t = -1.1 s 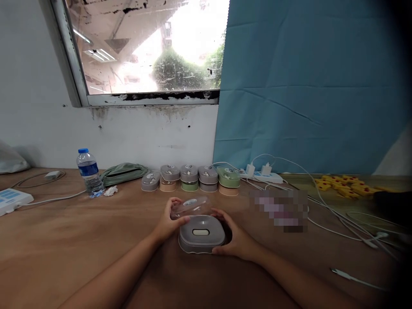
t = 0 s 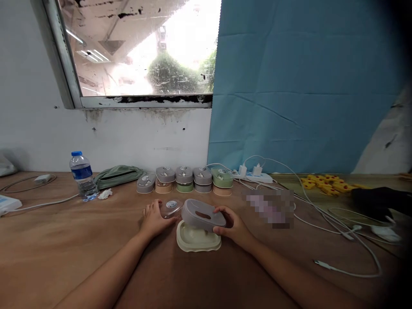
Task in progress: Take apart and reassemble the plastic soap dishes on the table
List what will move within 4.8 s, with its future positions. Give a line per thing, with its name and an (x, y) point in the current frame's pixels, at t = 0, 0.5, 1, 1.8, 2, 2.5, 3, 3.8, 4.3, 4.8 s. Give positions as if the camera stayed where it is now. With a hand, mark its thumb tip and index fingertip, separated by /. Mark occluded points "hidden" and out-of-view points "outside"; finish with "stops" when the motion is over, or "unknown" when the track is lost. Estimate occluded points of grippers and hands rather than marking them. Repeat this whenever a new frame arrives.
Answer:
clear soap dish lid: (170, 208) (123, 209) (125, 208) (121, 207) (121, 206) (117, 207) stops
gray slotted soap dish body: (203, 215) (205, 212) (208, 208) (208, 208) (208, 207) (208, 208) (210, 204) (182, 212) (156, 209) (150, 205)
cream soap dish base: (199, 237) (199, 237) (199, 237) (199, 237) (199, 237) (199, 237) (208, 227) (144, 214) (118, 199) (124, 201)
left hand: (176, 218)/(164, 203) (129, 215)/(109, 210) (133, 215)/(111, 204) (126, 212)/(119, 203) (126, 211)/(119, 203) (138, 216)/(135, 203) (198, 253)/(195, 220) (140, 225)/(130, 212) (115, 206)/(106, 209) unknown
right hand: (214, 228)/(216, 214) (214, 225)/(218, 212) (215, 220)/(221, 210) (214, 222)/(220, 212) (214, 221)/(220, 212) (213, 221)/(219, 213) (214, 216)/(221, 210) (181, 233)/(186, 211) (158, 228)/(157, 215) (151, 222)/(150, 210)

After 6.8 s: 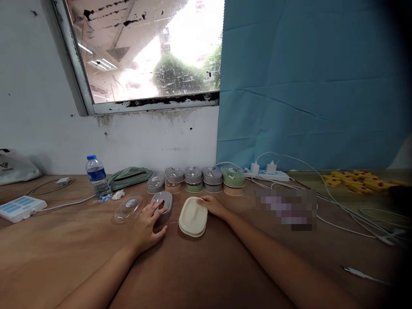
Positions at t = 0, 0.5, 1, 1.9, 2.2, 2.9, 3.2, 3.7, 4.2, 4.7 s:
clear soap dish lid: (127, 209) (127, 209) (127, 209) (127, 209) (127, 209) (127, 209) (127, 209) (131, 201) (146, 186) (148, 186)
gray slotted soap dish body: (162, 205) (161, 206) (158, 206) (152, 208) (152, 208) (152, 208) (152, 208) (152, 208) (152, 208) (137, 209)
cream soap dish base: (193, 216) (189, 205) (184, 210) (176, 207) stops
clear soap dish lid: (156, 179) (156, 179) (156, 179) (156, 179) (158, 179) (200, 203) (213, 224) stops
gray slotted soap dish body: (156, 187) (156, 187) (156, 187) (157, 186) (159, 186) (200, 212) (213, 235) stops
left hand: (164, 225)/(168, 210) (165, 220)/(166, 212) (161, 218)/(162, 212) (156, 188)/(151, 180) (160, 177)/(157, 175) (199, 220)/(189, 193) (215, 259)/(201, 207) (131, 211)/(126, 199) (151, 191)/(143, 185) (138, 216)/(133, 202)
right hand: (196, 200)/(196, 203) (192, 199)/(192, 190) (188, 203)/(187, 195) (180, 209)/(179, 207) (186, 208)/(185, 209) (229, 215)/(226, 207) (215, 236)/(207, 218) (214, 241)/(205, 218) stops

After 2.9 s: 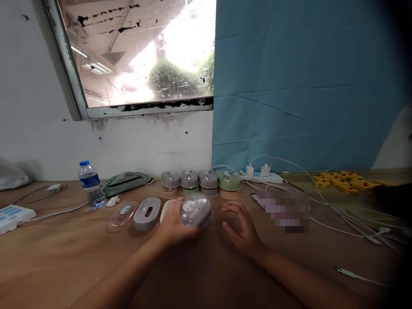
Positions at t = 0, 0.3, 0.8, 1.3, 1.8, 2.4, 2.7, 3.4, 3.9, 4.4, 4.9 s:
clear soap dish lid: (122, 216) (122, 216) (126, 207) (141, 191) stops
gray slotted soap dish body: (147, 214) (147, 214) (147, 214) (147, 214) (132, 215) (123, 216) stops
cream soap dish base: (167, 211) (167, 211) (167, 211) (167, 211) (167, 211) (175, 213) (175, 212) (153, 213) (150, 216) stops
clear soap dish lid: (196, 208) (208, 229) (204, 228) (205, 226) (207, 228) (208, 229) (209, 228) (209, 229) (214, 231) (212, 215) (214, 226)
gray slotted soap dish body: (196, 217) (209, 240) (204, 239) (205, 238) (207, 239) (208, 240) (208, 240) (209, 241) (215, 241) (213, 243) (224, 251)
cream soap dish base: hidden hidden (204, 255) (204, 255) (205, 255) (206, 255) (206, 255) (206, 256) (214, 246) (216, 259) (226, 268)
left hand: (195, 226)/(185, 198) (212, 267)/(197, 212) (125, 218)/(120, 205) (146, 196)/(138, 190) (133, 224)/(128, 208) (180, 225)/(175, 203) (186, 221)/(177, 203) (159, 219)/(155, 204) (215, 265)/(198, 220) (206, 262)/(192, 212) (217, 254)/(211, 209)
right hand: (224, 220)/(221, 212) (211, 242)/(202, 224) (211, 247)/(201, 224) (211, 246)/(201, 223) (212, 246)/(202, 224) (212, 247)/(202, 224) (213, 246)/(202, 224) (213, 247)/(203, 224) (225, 256)/(213, 216) (221, 243)/(214, 205) (219, 215)/(216, 208)

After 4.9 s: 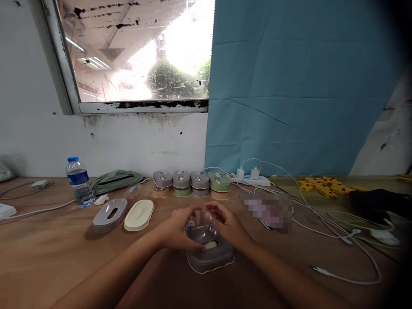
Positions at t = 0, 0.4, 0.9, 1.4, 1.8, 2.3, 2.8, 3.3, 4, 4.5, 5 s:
clear soap dish lid: (202, 225) (136, 180) (139, 187) (133, 190) stops
gray slotted soap dish body: (210, 250) (211, 245) (212, 239) (209, 244) (206, 235) (215, 217) (216, 216) (216, 216) (200, 244) (111, 207) (113, 206)
cream soap dish base: (210, 267) (211, 262) (212, 240) (209, 245) (205, 253) (198, 247) (148, 202) (141, 210) stops
left hand: (202, 253)/(200, 209) (147, 183)/(131, 180) (146, 186)/(131, 185) (197, 260)/(189, 221) (201, 259)/(189, 219) (190, 272)/(192, 228) (156, 211)/(141, 197) (152, 213)/(135, 209) (187, 265)/(191, 221) (117, 208)/(98, 205) (120, 210)/(102, 204)
right hand: (207, 215)/(205, 208) (219, 237)/(215, 228) (221, 239)/(215, 226) (223, 270)/(211, 224) (216, 252)/(211, 224) (224, 222)/(217, 216) (226, 219)/(218, 217) (227, 218)/(218, 217) (218, 267)/(207, 219) (213, 234)/(205, 222) (213, 235)/(206, 225)

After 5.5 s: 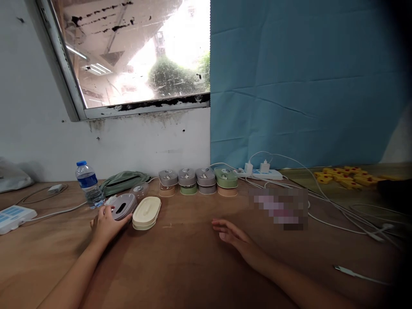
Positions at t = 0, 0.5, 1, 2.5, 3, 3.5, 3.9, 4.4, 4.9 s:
gray slotted soap dish body: (121, 207) (131, 206) stops
clear soap dish lid: (168, 175) (168, 175) (171, 174) (195, 214) (165, 184) (141, 182) (141, 183) stops
gray slotted soap dish body: (168, 181) (168, 181) (173, 180) (213, 231) (218, 225) stops
cream soap dish base: hidden hidden hidden (219, 240) (224, 231) stops
left hand: (129, 212)/(115, 208) (122, 199)/(118, 194) (180, 185)/(169, 170) (197, 228)/(194, 211) (171, 192)/(157, 181) (146, 187)/(133, 180) unknown
right hand: (220, 232)/(213, 224) (220, 232)/(213, 225) (221, 235)/(215, 226) (214, 236)/(215, 212) (221, 227)/(220, 209) (221, 231)/(217, 214) stops

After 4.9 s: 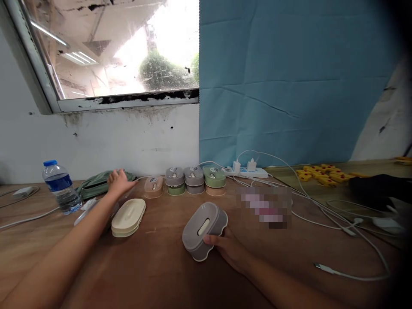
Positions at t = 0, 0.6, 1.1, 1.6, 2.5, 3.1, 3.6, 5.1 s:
gray slotted soap dish body: (204, 229) (199, 227) (121, 186) (96, 209) stops
cream soap dish base: (209, 236) (211, 239) (212, 232) (210, 235) (210, 234) (168, 215) (129, 209) (126, 212)
pink soap dish: (153, 186) (153, 186) (153, 186) (153, 186) (153, 186) (153, 186) (153, 186) (138, 174)
right hand: (206, 236)/(203, 218) (205, 237)/(208, 213) (216, 220)/(201, 214) (214, 222)/(199, 217) (215, 221)/(201, 216) (177, 208)/(180, 204) (140, 202)/(144, 200) (134, 181)/(146, 166)

